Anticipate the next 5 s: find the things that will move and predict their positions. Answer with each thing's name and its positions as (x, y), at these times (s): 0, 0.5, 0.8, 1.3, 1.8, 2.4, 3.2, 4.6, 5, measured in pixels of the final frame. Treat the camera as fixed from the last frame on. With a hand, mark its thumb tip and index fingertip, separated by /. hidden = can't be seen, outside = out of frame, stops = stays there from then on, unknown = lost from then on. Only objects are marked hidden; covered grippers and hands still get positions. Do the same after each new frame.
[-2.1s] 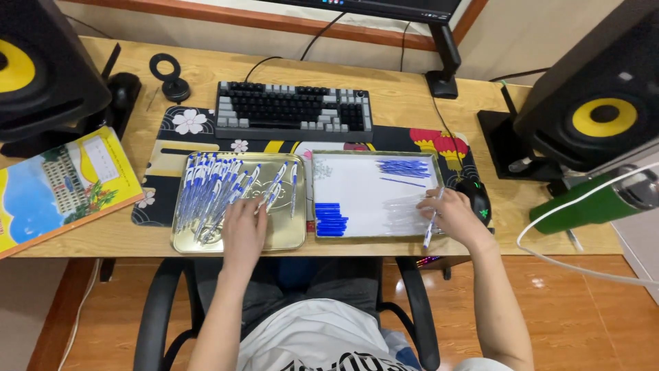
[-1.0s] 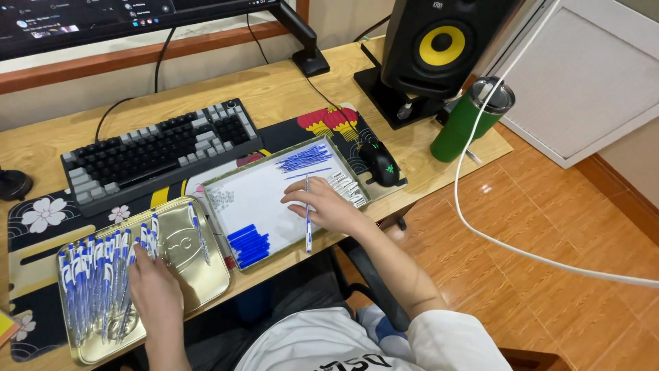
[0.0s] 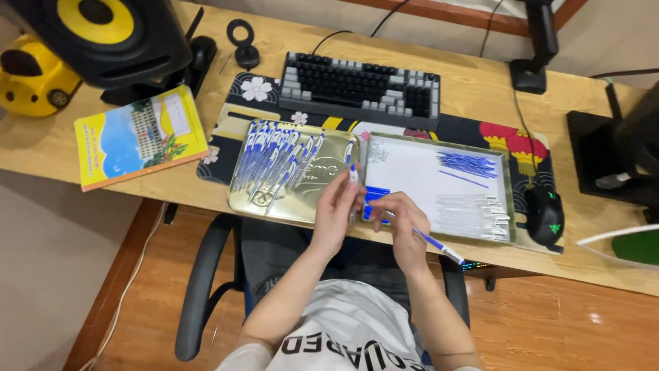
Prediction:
blue and white ballpoint pen: (427, 239) (388, 231) (394, 232) (418, 227) (427, 223) (399, 219) (493, 174) (449, 183) (495, 206)
clear-barrel ballpoint pen: (353, 185) (347, 189) (350, 191) (367, 202) (359, 188) (387, 193) (490, 136) (438, 160) (475, 195)
thin blue ink refill: hidden hidden hidden hidden hidden hidden (387, 192) (363, 176) (466, 177)
left hand: (356, 187)/(356, 172) (344, 190)/(344, 177) (346, 190)/(347, 179) (381, 201)/(381, 189) (358, 191)/(365, 175) (351, 192)/(351, 188) (379, 217)/(377, 212) (361, 203)/(361, 189) (300, 175)/(300, 166)
right hand: (402, 207)/(373, 205) (363, 205)/(364, 199) (369, 202)/(368, 198) (403, 199)/(393, 188) (401, 201)/(402, 197) (374, 194)/(372, 183) (477, 139)/(462, 139) (432, 168)/(427, 161) (481, 193)/(474, 187)

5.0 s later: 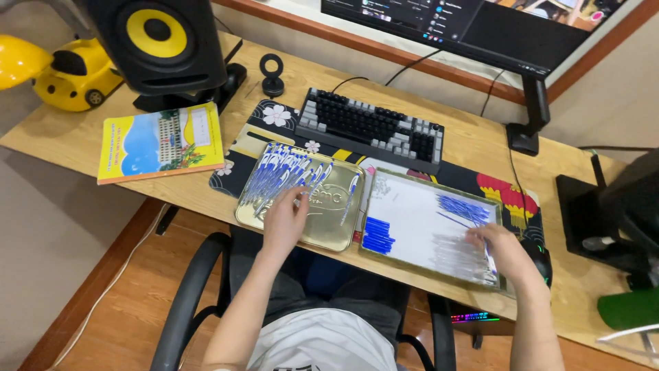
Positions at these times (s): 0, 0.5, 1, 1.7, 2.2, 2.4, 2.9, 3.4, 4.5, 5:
blue and white ballpoint pen: (486, 253) (488, 272) (473, 280) (524, 264) (534, 273) (534, 273) (436, 269) (427, 277) (403, 257) (391, 253)
clear-barrel ballpoint pen: (468, 240) (468, 256) hidden hidden hidden hidden hidden hidden hidden hidden
clear-barrel ballpoint pen: hidden hidden hidden hidden (293, 201) (297, 206) (372, 212) (381, 212) (371, 220) (327, 196)
blue pen plunger: hidden hidden hidden hidden hidden hidden hidden hidden (386, 224) (372, 240)
black computer mouse: (539, 262) (539, 262) (539, 262) (522, 254) (527, 259) (527, 259) (529, 266) stops
left hand: (308, 197)/(309, 190) (296, 188)/(289, 180) (297, 191)/(302, 175) (289, 196)/(290, 187) (297, 210)/(294, 189) (296, 215)/(298, 200) (363, 213)/(357, 198) (378, 213)/(380, 201) (367, 217)/(374, 211) (331, 206)/(335, 189)
right hand: (474, 238)/(468, 232) (474, 262)/(467, 256) (455, 260)/(451, 253) (512, 251)/(524, 240) (520, 261)/(537, 248) (520, 259)/(538, 249) (427, 240)/(429, 224) (399, 233)/(400, 230) (389, 222)/(383, 219) (373, 241)/(371, 237)

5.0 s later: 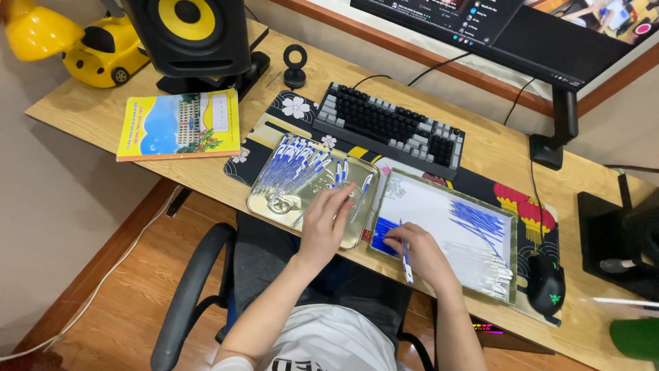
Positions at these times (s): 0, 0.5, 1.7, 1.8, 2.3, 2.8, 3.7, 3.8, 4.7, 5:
blue and white ballpoint pen: (405, 256) (407, 256) (475, 230) (454, 240) (423, 210) (408, 201) (505, 271) (510, 283) (450, 249) (467, 229)
clear-barrel ballpoint pen: (347, 193) (353, 208) (448, 190) (436, 204) (418, 207) (404, 189) (488, 251) (489, 258) hidden hidden
thin blue ink refill: hidden hidden (409, 206) (407, 212) (371, 201) (368, 199) (364, 202) (377, 201) (432, 216) (462, 218)
left hand: (350, 203)/(356, 187) (333, 192)/(330, 183) (392, 226)/(392, 222) (392, 227)/(392, 222) (361, 223)/(362, 220) (359, 222)/(360, 219) (352, 221)/(353, 218) (360, 222)/(359, 217) (395, 238)/(397, 227) (377, 228)/(381, 227)
right hand: (388, 243)/(385, 238) (390, 247)/(388, 239) (453, 195)/(446, 192) (420, 203)/(419, 208) (411, 209)/(408, 204) (397, 192)/(401, 193) (493, 257)/(489, 248) (495, 270)/(492, 261) (426, 223)/(427, 220) (474, 220)/(470, 214)

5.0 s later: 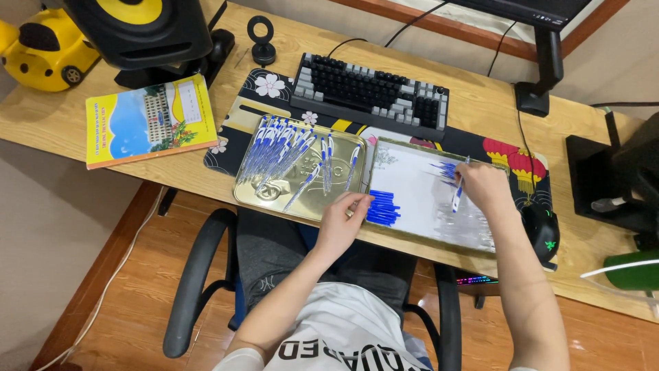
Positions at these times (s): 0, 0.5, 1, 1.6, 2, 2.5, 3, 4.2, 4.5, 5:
blue and white ballpoint pen: (459, 188) (540, 231) (538, 234) (541, 234) (539, 234) (545, 236) (422, 261) (411, 263) (396, 261) (388, 263)
clear-barrel ballpoint pen: (303, 187) (303, 187) (310, 176) (310, 173) (302, 166) (305, 187) (360, 206) (366, 214) (357, 208) (359, 208)
black computer mouse: (542, 232) (537, 221) (537, 221) (535, 220) (536, 219) (537, 221) (538, 236) stops
left hand: (368, 199)/(372, 198) (348, 192)/(356, 192) (308, 180)/(307, 175) (309, 182)/(306, 169) (300, 181)/(302, 155) (303, 197)/(306, 185) (358, 210)/(356, 197) (370, 220)/(366, 211) (363, 214)/(357, 205) (341, 214)/(348, 206)
right hand: (466, 178)/(461, 172) (533, 217)/(545, 206) (530, 224)/(549, 208) (529, 224)/(549, 211) (529, 222)/(549, 212) (540, 219)/(556, 213) (408, 231)/(406, 220) (380, 226)/(375, 222) (370, 227)/(371, 221) (360, 225)/(362, 221)

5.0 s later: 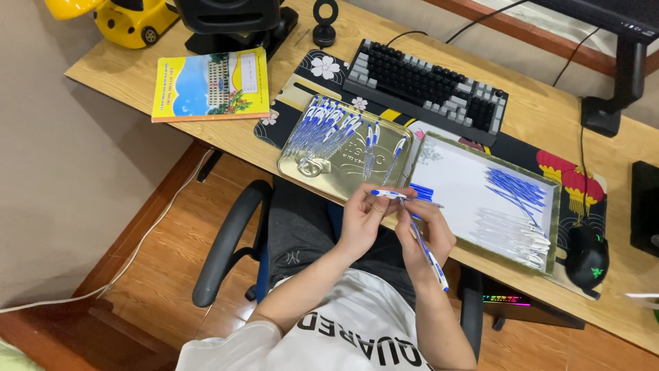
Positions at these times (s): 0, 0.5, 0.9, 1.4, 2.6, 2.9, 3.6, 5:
blue and white ballpoint pen: (426, 250) (436, 261) (447, 249) (431, 222) (442, 225) (494, 215) (490, 203) (488, 193)
clear-barrel ballpoint pen: (399, 197) (387, 204) (415, 214) (390, 189) (437, 186) (490, 175) (479, 160) (483, 169)
blue pen plunger: hidden (395, 202) (431, 218) (420, 202) hidden hidden hidden hidden
thin blue ink refill: hidden hidden hidden hidden (411, 206) (421, 202) (417, 193) hidden
left hand: (386, 195)/(394, 189) (400, 203)/(402, 195) (414, 216)/(422, 208) (384, 196)/(397, 183) (402, 213)/(408, 207) (401, 214)/(406, 210) (396, 208)/(402, 204) (384, 204)/(391, 195)
right hand: (403, 209)/(406, 205) (421, 216)/(415, 201) (430, 216)/(427, 211) (419, 200)/(419, 197) (423, 187)/(425, 190) (473, 173)/(470, 175) (455, 166)/(448, 167) (476, 174)/(471, 166)

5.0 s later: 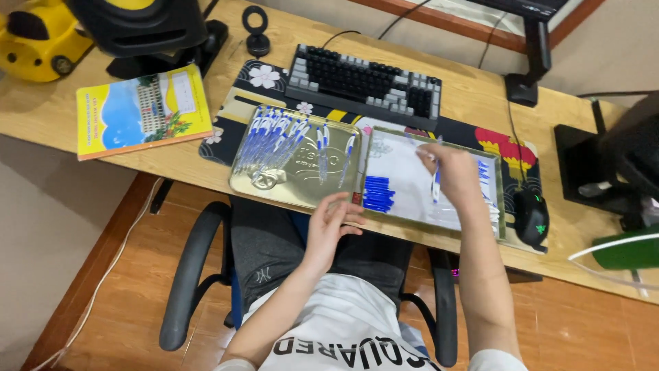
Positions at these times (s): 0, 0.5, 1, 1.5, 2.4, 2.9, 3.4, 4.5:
blue and white ballpoint pen: (437, 177) (483, 199) (538, 204) (538, 214) (541, 221) (537, 224) (543, 243) (397, 249)
clear-barrel ballpoint pen: (428, 156) (469, 183) hidden hidden hidden hidden hidden hidden
clear-barrel ballpoint pen: hidden hidden hidden hidden hidden (295, 141) (290, 146) (357, 195)
black computer mouse: (531, 216) (531, 216) (526, 202) (531, 204) (527, 206) (526, 207) (527, 214) (527, 214)
left hand: (343, 205)/(348, 195) (336, 196)/(342, 190) (321, 195)/(327, 189) (309, 178)/(316, 170) (290, 163)/(286, 148) (307, 161)/(302, 146) (290, 175)/(295, 143) (353, 194)/(353, 182)
right hand: (424, 161)/(418, 155) (471, 183)/(466, 179) (525, 191)/(536, 182) (527, 202)/(541, 192) (539, 205)/(546, 194) (543, 202)/(545, 195) (566, 217)/(560, 209) (365, 216)/(368, 211)

